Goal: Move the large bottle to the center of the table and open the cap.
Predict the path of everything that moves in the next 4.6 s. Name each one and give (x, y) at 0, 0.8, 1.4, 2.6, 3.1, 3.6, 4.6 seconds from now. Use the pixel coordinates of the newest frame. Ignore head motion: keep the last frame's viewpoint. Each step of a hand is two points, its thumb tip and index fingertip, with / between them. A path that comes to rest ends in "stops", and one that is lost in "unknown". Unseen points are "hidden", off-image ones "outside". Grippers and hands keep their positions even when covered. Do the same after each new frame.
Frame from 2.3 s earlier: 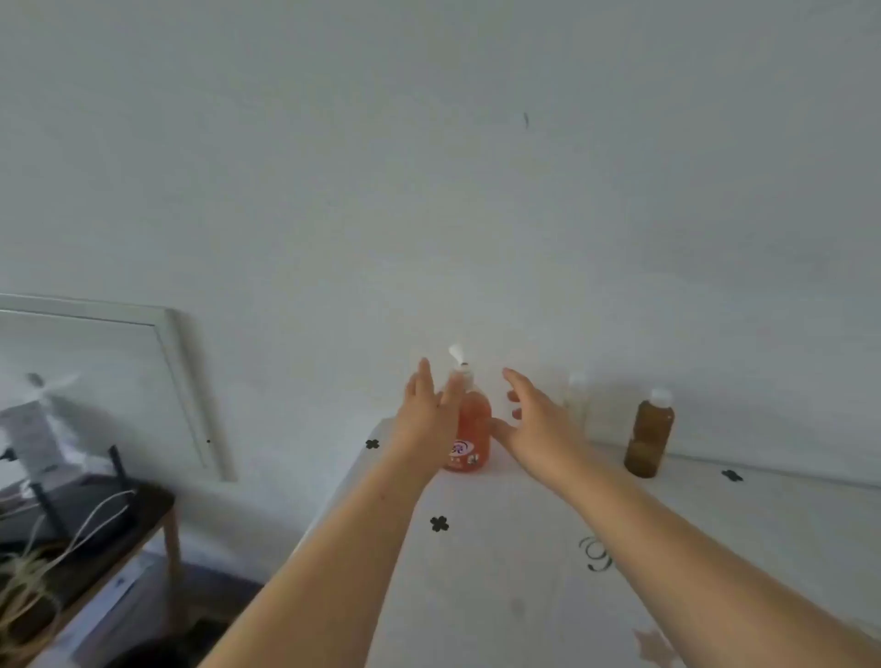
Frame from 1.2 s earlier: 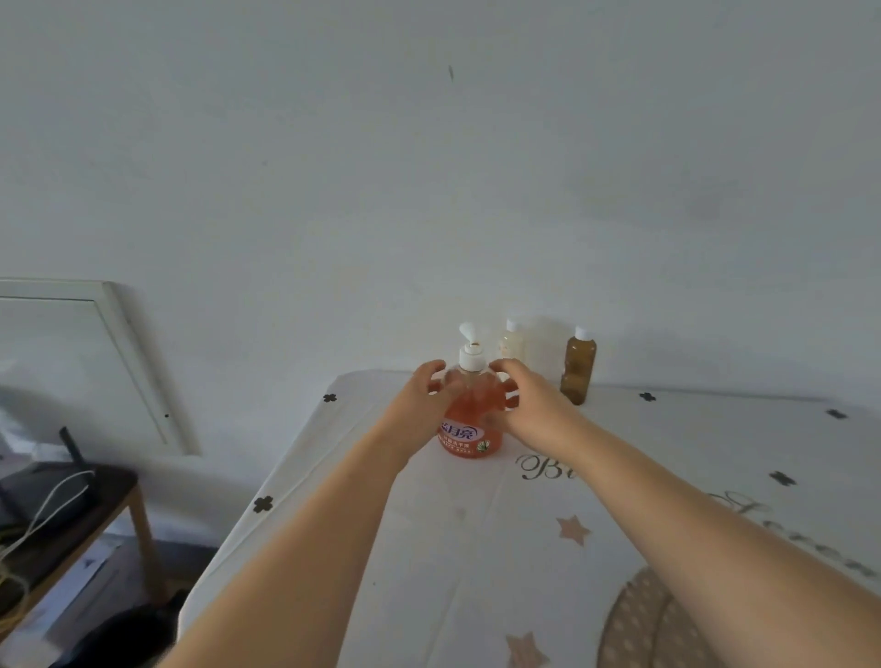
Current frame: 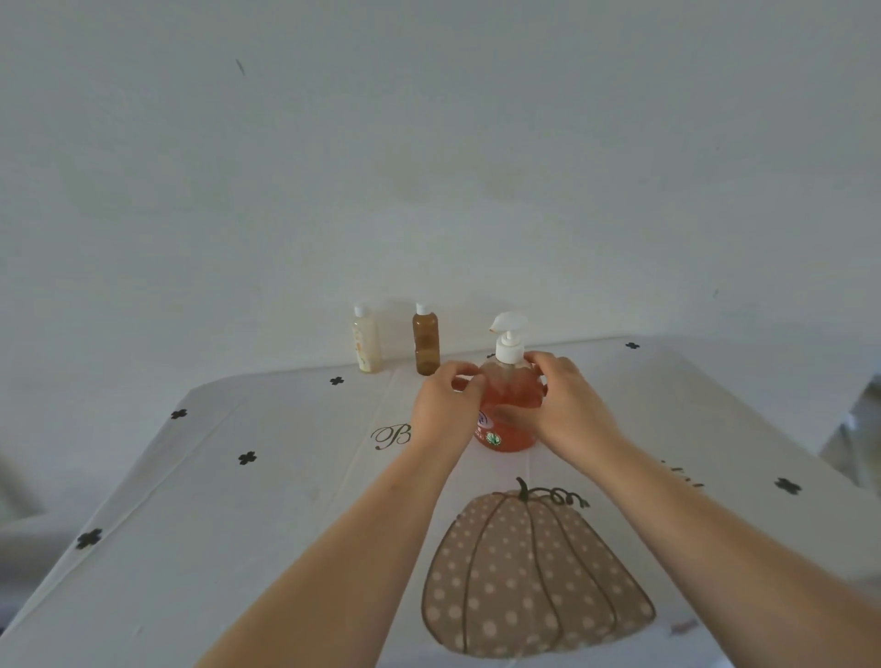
large orange soap pump bottle: (508, 399) (526, 396) stops
small brown bottle: (427, 342) (427, 342) (426, 341) (466, 398) (474, 407) (478, 402) (473, 386)
small white bottle cap: (424, 307) (424, 307) (423, 307) (496, 380) (504, 387) (513, 394) (598, 446)
left hand: (477, 372)/(480, 367) (416, 351)/(415, 338) (415, 336)/(422, 323) (482, 415)/(460, 390) (493, 423)/(480, 404) (491, 420)/(485, 390) (487, 393)/(468, 373)
right hand: (485, 409)/(520, 356) (478, 370)/(475, 337) (437, 353)/(440, 329) (493, 350)/(498, 401) (491, 387)/(503, 409) (508, 399)/(503, 390) (601, 457)/(595, 439)

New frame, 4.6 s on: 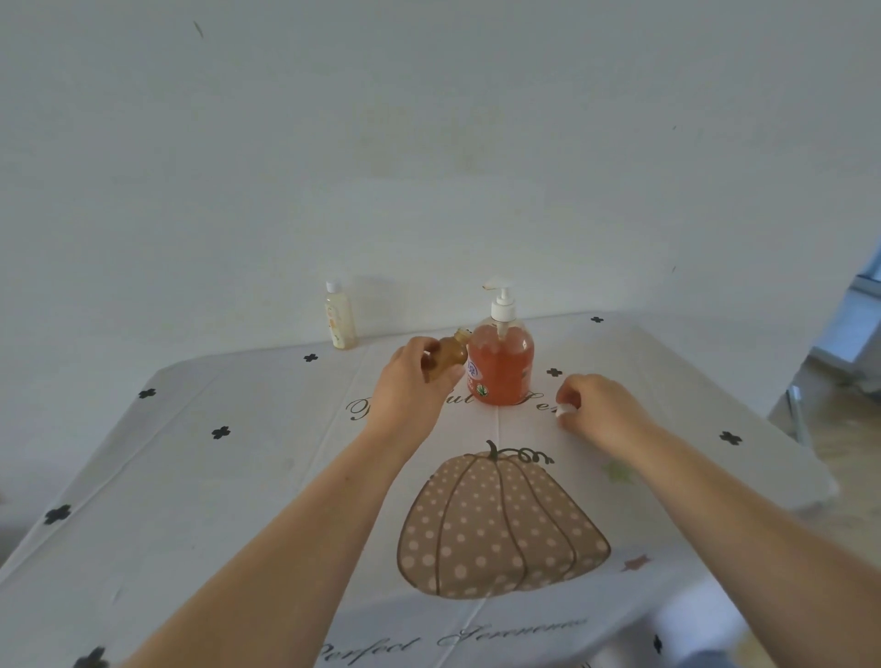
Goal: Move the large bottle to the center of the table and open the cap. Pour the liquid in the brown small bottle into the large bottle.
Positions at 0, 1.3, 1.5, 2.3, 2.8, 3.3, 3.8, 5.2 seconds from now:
small brown bottle: (445, 355) (427, 337) (437, 335) (428, 322) (419, 318) stops
left hand: (458, 360)/(440, 343) (440, 347)/(427, 325) (453, 344)/(443, 318) (411, 353)/(407, 314) (402, 311)/(413, 316) (400, 307)/(409, 322) (400, 303)/(413, 321) (384, 312)/(408, 322)
right hand: (565, 420)/(560, 403) (472, 293)/(499, 284) (500, 239)/(497, 266) (481, 283)/(460, 288) (482, 284)/(471, 291) (481, 291)/(470, 297) (467, 273)/(464, 285) (457, 274)/(464, 303)

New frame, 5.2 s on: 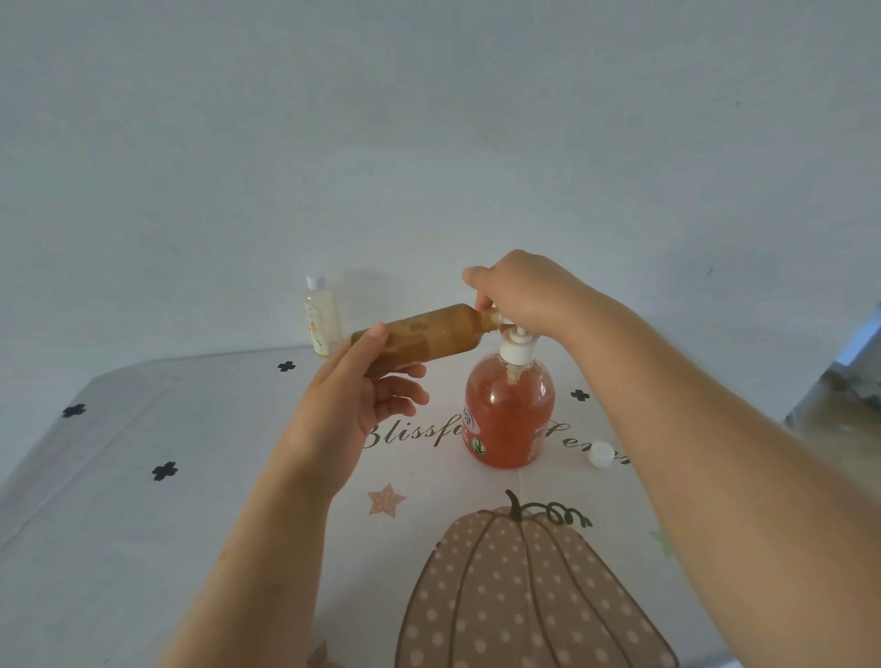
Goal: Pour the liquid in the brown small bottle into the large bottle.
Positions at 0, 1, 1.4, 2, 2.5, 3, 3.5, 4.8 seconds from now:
left hand: (382, 330)/(412, 339) (379, 316)/(408, 330) (385, 330)/(409, 342) (394, 344)/(413, 338) (396, 337)/(412, 344) (398, 340)/(410, 339) (400, 343)/(407, 338) (409, 348)/(411, 346)
right hand: (474, 278)/(481, 313) (489, 268)/(485, 301) (467, 275)/(480, 311) (482, 259)/(482, 308) (480, 283)/(483, 313) (480, 270)/(484, 306) (494, 290)/(493, 311) (490, 287)/(493, 317)

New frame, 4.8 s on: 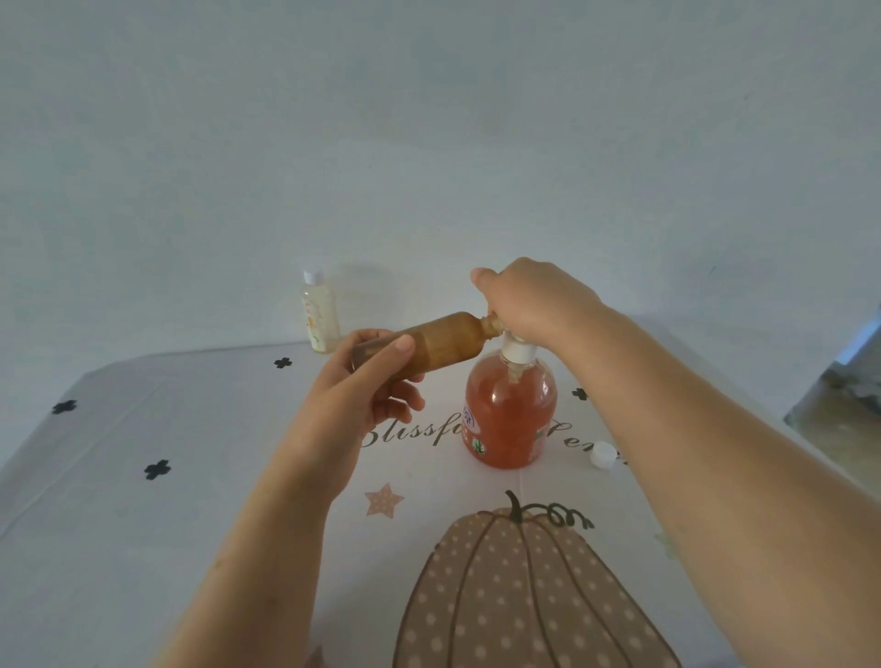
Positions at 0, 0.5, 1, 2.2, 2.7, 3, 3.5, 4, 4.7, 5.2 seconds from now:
right hand: (492, 282)/(494, 313) (486, 273)/(493, 311) (493, 285)/(491, 313) (482, 283)/(482, 313) (477, 241)/(477, 294) (485, 260)/(481, 298) (483, 270)/(480, 304) (481, 268)/(481, 299) (481, 268)/(481, 298) (480, 279)/(480, 307)

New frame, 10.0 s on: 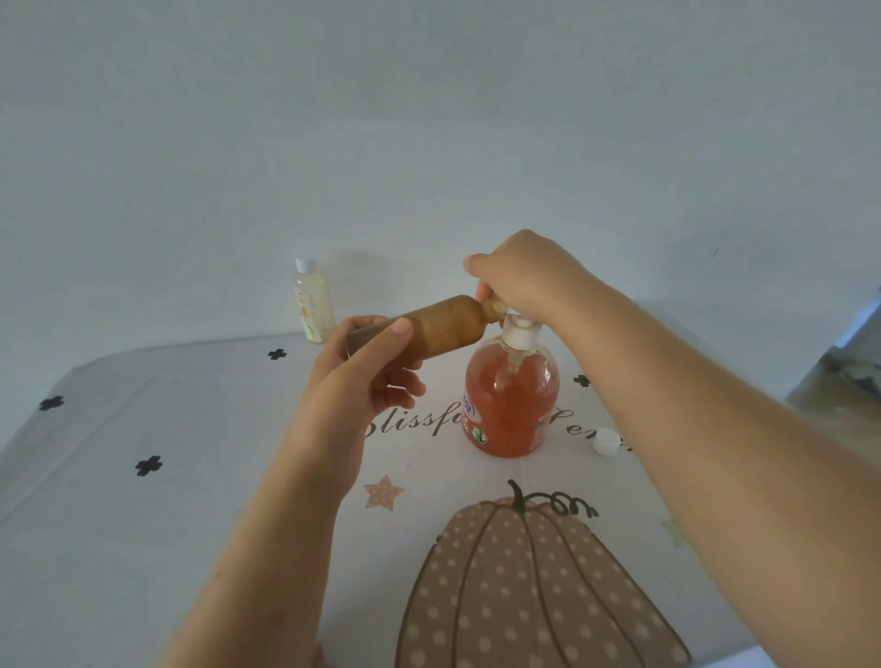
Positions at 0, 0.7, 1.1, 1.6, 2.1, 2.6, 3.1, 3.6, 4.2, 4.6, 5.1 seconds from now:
right hand: (476, 268)/(477, 292) (484, 261)/(479, 286) (480, 264)/(479, 290) (480, 252)/(481, 284) (485, 269)/(478, 294) (487, 251)/(486, 275) (481, 258)/(479, 287) (485, 252)/(484, 281) (481, 247)/(481, 287) (482, 263)/(478, 299) (480, 254)/(480, 290)

